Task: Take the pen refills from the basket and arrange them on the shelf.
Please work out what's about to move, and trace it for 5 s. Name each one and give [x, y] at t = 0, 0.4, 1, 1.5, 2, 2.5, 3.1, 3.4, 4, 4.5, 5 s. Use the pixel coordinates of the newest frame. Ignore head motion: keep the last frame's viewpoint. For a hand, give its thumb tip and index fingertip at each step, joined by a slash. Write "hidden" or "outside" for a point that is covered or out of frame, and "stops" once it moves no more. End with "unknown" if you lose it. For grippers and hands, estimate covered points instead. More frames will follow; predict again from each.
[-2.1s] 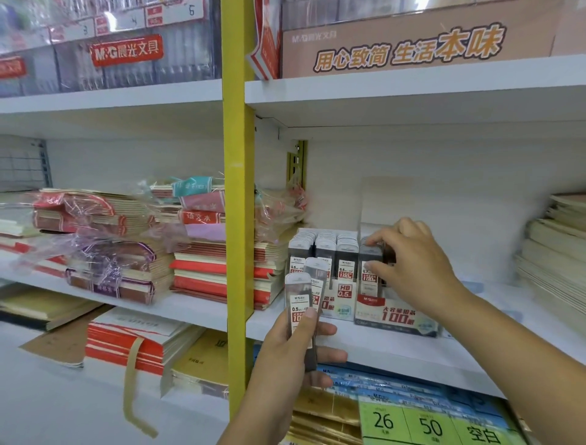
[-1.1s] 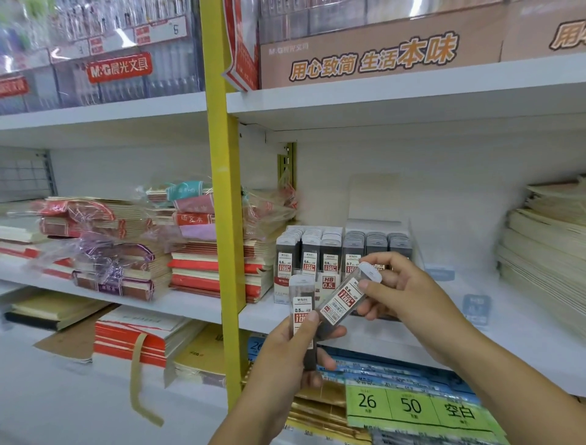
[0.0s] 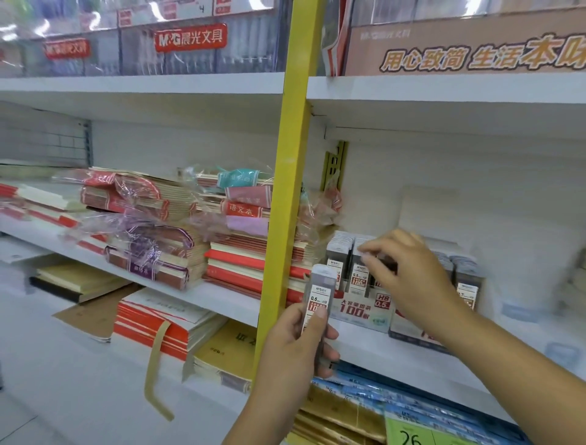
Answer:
white-capped pencil lead case: [319, 307] [385, 249] [359, 270] hidden hidden hidden hidden hidden hidden hidden [352, 266]
left hand: [322, 302]/[331, 310] [343, 304]/[342, 287] [347, 315]/[326, 274] outside outside outside outside outside outside outside outside
right hand: [360, 254]/[352, 245] [399, 236]/[400, 217] [364, 258]/[360, 236] outside outside outside outside outside outside outside outside

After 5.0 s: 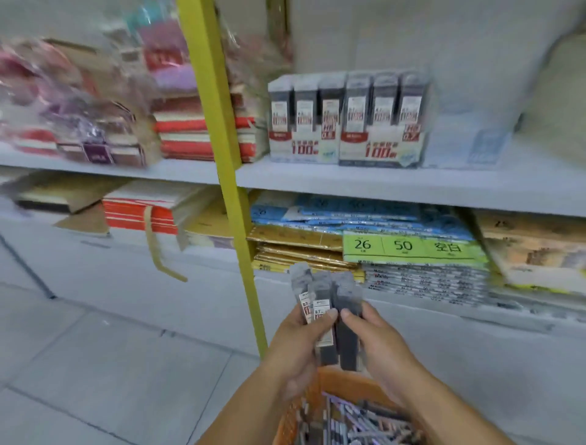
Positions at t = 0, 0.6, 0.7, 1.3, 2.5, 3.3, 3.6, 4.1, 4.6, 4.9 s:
grey-capped pencil lead case: [348, 326] [345, 153] [351, 153] [372, 106] [350, 82] [360, 6] [360, 6] [360, 6] hidden hidden
grey-capped pencil lead case: hidden [318, 166] [323, 167] [310, 147] [300, 133] [356, 100] [365, 99] [376, 50] [355, 91] [354, 41]
grey-capped pencil lead case: hidden hidden hidden hidden [296, 142] [321, 132] [311, 135] [320, 139] [318, 139] [338, 133]
grey-capped pencil lead case: [323, 321] [293, 186] [297, 185] [284, 174] [282, 160] [305, 156] [295, 156] [303, 161] [297, 161] [311, 156]
grey-capped pencil lead case: hidden [267, 164] [273, 163] [259, 152] [259, 142] [283, 131] [273, 133] [283, 136] [279, 136] hidden
white-capped pencil lead case: [301, 284] [261, 122] [268, 120] [248, 106] [250, 104] [278, 87] [268, 91] [278, 97] [276, 97] [296, 86]
left hand: [338, 314]/[341, 303] [322, 164]/[313, 155] [321, 161]/[311, 154] [302, 146]/[294, 134] [294, 136]/[286, 121] [330, 130]/[326, 124] [320, 135]/[314, 128] [322, 140]/[318, 127] [313, 140]/[314, 128] [334, 133]/[341, 124]
right hand: [341, 315]/[348, 308] [331, 147]/[331, 133] [334, 147]/[334, 133] [357, 116]/[339, 95] [352, 74]/[344, 52] [347, 88]/[345, 50] [370, 85]/[363, 50] [379, 39]/[387, 4] [369, 73]/[367, 50] [340, 101]/[329, 65]

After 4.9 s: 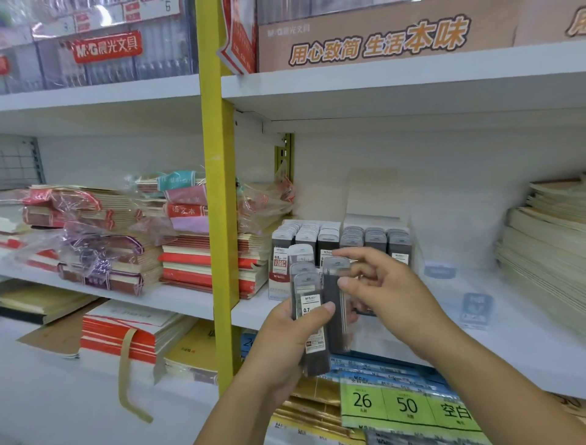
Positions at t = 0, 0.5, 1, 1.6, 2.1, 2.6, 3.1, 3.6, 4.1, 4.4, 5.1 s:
grey-capped pencil lead case: [338, 305] [355, 286] [365, 239] [351, 262] stops
grey-capped pencil lead case: [312, 323] [303, 326] [301, 307] [300, 297] [332, 301] [388, 251] [376, 261] [380, 265] hidden hidden hidden
grey-capped pencil lead case: hidden hidden hidden [289, 287] [312, 299] [311, 305] [325, 303] [372, 247] [379, 263] [378, 261] hidden
white-capped pencil lead case: [301, 259] [297, 272] [282, 256] [274, 267] [301, 271] [297, 281] [308, 283] [321, 289] [318, 286] [319, 283] [296, 244]
left hand: [335, 305]/[340, 293] [326, 308]/[325, 296] [315, 286]/[318, 282] [306, 296]/[312, 285] [337, 298]/[338, 283] [319, 294]/[323, 285] [331, 295]/[336, 288] [335, 289]/[340, 290] [322, 292]/[331, 290] [324, 291]/[334, 289] [298, 293]/[272, 254]
right hand: [339, 277]/[330, 250] [363, 266]/[355, 242] [379, 226]/[388, 203] [350, 247]/[345, 232] [330, 277]/[323, 251] [388, 238]/[394, 224] [383, 246]/[380, 224] [391, 221]/[401, 209] [378, 245]/[371, 234] [378, 243]/[369, 225] [309, 228]/[302, 214]

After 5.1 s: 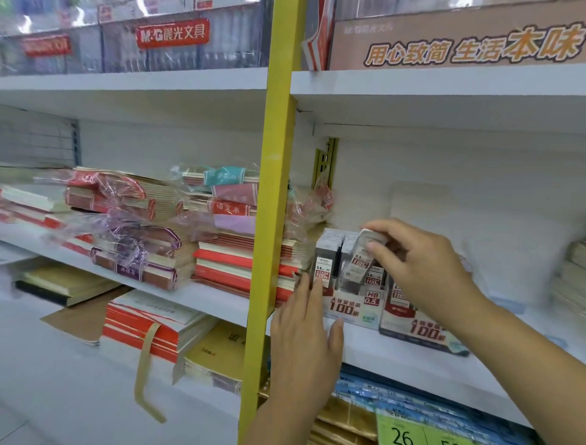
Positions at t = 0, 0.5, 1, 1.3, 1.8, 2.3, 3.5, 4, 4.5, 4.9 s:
white-capped pencil lead case: [360, 260] [347, 270] hidden hidden hidden hidden [346, 268] stops
grey-capped pencil lead case: hidden hidden hidden hidden hidden hidden hidden [461, 375] [445, 350] [488, 258]
grey-capped pencil lead case: hidden hidden hidden hidden hidden hidden outside [511, 424] [440, 370] [403, 315]
white-capped pencil lead case: hidden hidden hidden hidden hidden outside outside [401, 420] [376, 394] [355, 343]
left hand: [340, 309]/[315, 264] [327, 314]/[312, 273] outside outside outside outside [452, 439]/[437, 418] [437, 392]/[429, 384] [407, 359]/[400, 350] [381, 318]/[381, 316]
right hand: [366, 242]/[357, 226] [355, 261]/[350, 233] outside outside outside outside [427, 412]/[417, 378] [455, 373]/[457, 327] [446, 352]/[438, 330] [492, 249]/[507, 211]

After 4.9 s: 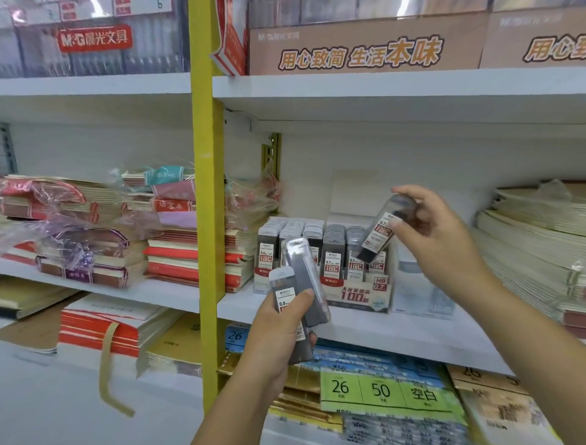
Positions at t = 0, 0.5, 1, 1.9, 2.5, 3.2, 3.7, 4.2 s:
grey-capped pencil lead case: [385, 229] [355, 260] hidden hidden hidden hidden hidden hidden
grey-capped pencil lead case: [308, 280] [314, 279] [355, 275] [373, 244] [368, 247] [363, 250] stops
grey-capped pencil lead case: hidden hidden [326, 260] [318, 266] [329, 269] [353, 280] [389, 245] [376, 260]
grey-capped pencil lead case: hidden hidden hidden hidden [319, 261] [322, 276] stops
white-capped pencil lead case: [289, 312] [295, 310] [311, 305] [295, 303] [301, 307] stops
left hand: [310, 288]/[311, 287] [315, 288]/[313, 283] [340, 284]/[335, 277] [319, 285]/[313, 276] [329, 291]/[323, 276] [325, 295]/[322, 283] [320, 280]/[323, 288] [322, 289]/[324, 280]
right hand: [389, 222]/[393, 191] [354, 248]/[350, 219] [346, 260]/[344, 231] [373, 236]/[369, 216] [339, 256]/[334, 232] [365, 254]/[360, 233] [399, 229]/[398, 215] [385, 248]/[381, 233]

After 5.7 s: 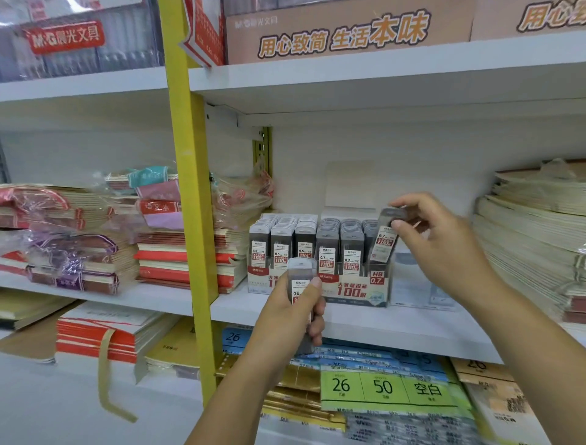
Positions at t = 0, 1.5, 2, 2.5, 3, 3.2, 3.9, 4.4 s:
grey-capped pencil lead case: [385, 240] hidden hidden [375, 247] [375, 247] [375, 247] hidden hidden
white-capped pencil lead case: [301, 301] [301, 236] [303, 254] stops
grey-capped pencil lead case: hidden [239, 296] [246, 290] [296, 284] [339, 300] [342, 298] [375, 255] [375, 239]
left hand: [322, 281]/[322, 285] [237, 273]/[250, 270] [247, 272]/[257, 271] [300, 286]/[313, 273] [343, 317]/[345, 293] [346, 314]/[349, 295] [351, 309]/[338, 262] outside
right hand: [392, 221]/[389, 207] [301, 218]/[296, 205] [295, 234]/[300, 228] [309, 269]/[301, 260] [362, 268]/[359, 252] [358, 277]/[354, 261] [376, 241]/[372, 230] [402, 439]/[391, 433]

